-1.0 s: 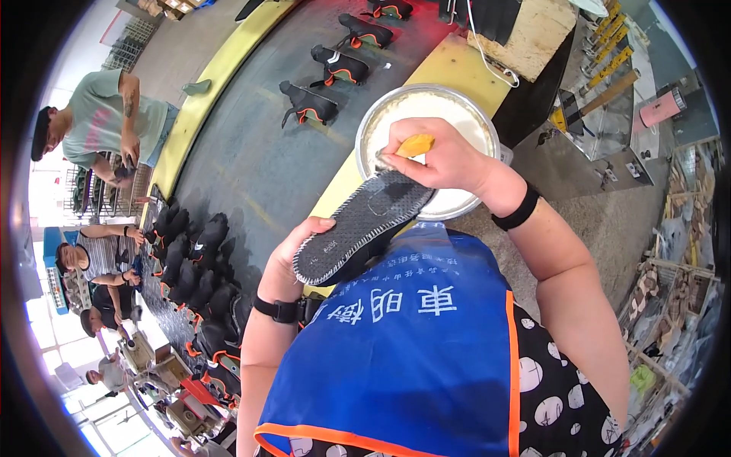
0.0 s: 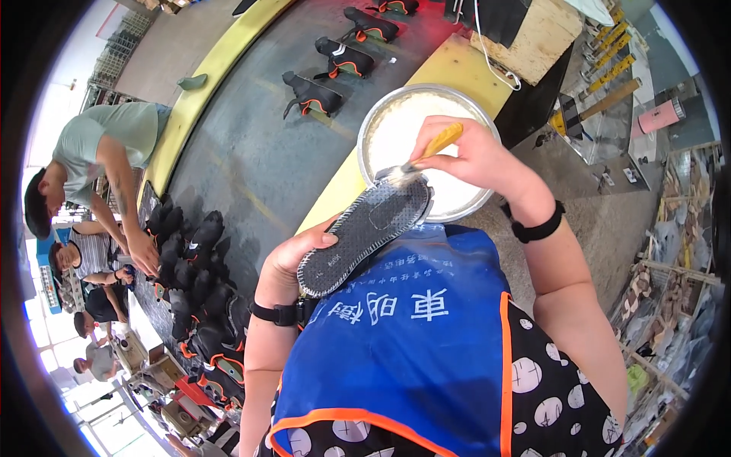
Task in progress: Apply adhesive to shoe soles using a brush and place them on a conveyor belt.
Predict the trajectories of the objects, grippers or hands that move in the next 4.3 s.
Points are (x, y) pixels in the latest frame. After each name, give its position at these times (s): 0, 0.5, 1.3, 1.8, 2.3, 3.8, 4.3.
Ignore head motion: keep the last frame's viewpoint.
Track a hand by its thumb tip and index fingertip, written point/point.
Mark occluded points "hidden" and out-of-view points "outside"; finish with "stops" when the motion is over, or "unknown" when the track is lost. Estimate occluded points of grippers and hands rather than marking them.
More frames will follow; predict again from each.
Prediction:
yellow-handled brush: (425, 153) (392, 146) (480, 122) (438, 102) (391, 125) (459, 144) (452, 150)
black shoe with orange trim: (363, 234) (342, 228) (286, 132) (296, 112) stops
black shoe with orange trim: hidden hidden hidden hidden (190, 293) (322, 225) (376, 215)
left hand: (332, 235)/(365, 216) (314, 238)/(340, 215) (300, 137)/(274, 138) (182, 254)/(177, 252) (198, 321)/(175, 305) (318, 242)/(326, 231) (346, 240)/(356, 204)
right hand: (416, 165)/(416, 159) (388, 163)/(387, 157) (478, 113)/(481, 121) (434, 93)/(437, 98) (389, 116)/(392, 121) (447, 147)/(454, 146) (444, 153)/(447, 146)

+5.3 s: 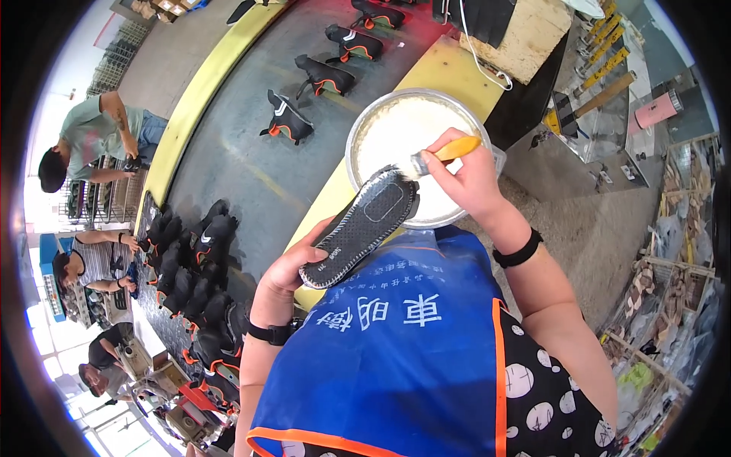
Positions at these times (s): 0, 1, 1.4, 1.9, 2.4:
yellow-handled brush: (440, 155) (414, 177) (403, 152) (403, 143) (366, 163)
black shoe with orange trim: (361, 227) (347, 213) (351, 229) (351, 231) (346, 233)
left hand: (321, 252)/(346, 221) (328, 261)/(319, 202) (314, 261)/(332, 223) (306, 247)/(337, 235) (307, 251)/(334, 222)
right hand: (423, 158)/(431, 157) (402, 173)/(415, 179) (388, 156)/(398, 151) (393, 151)/(396, 144) (365, 178)/(362, 170)

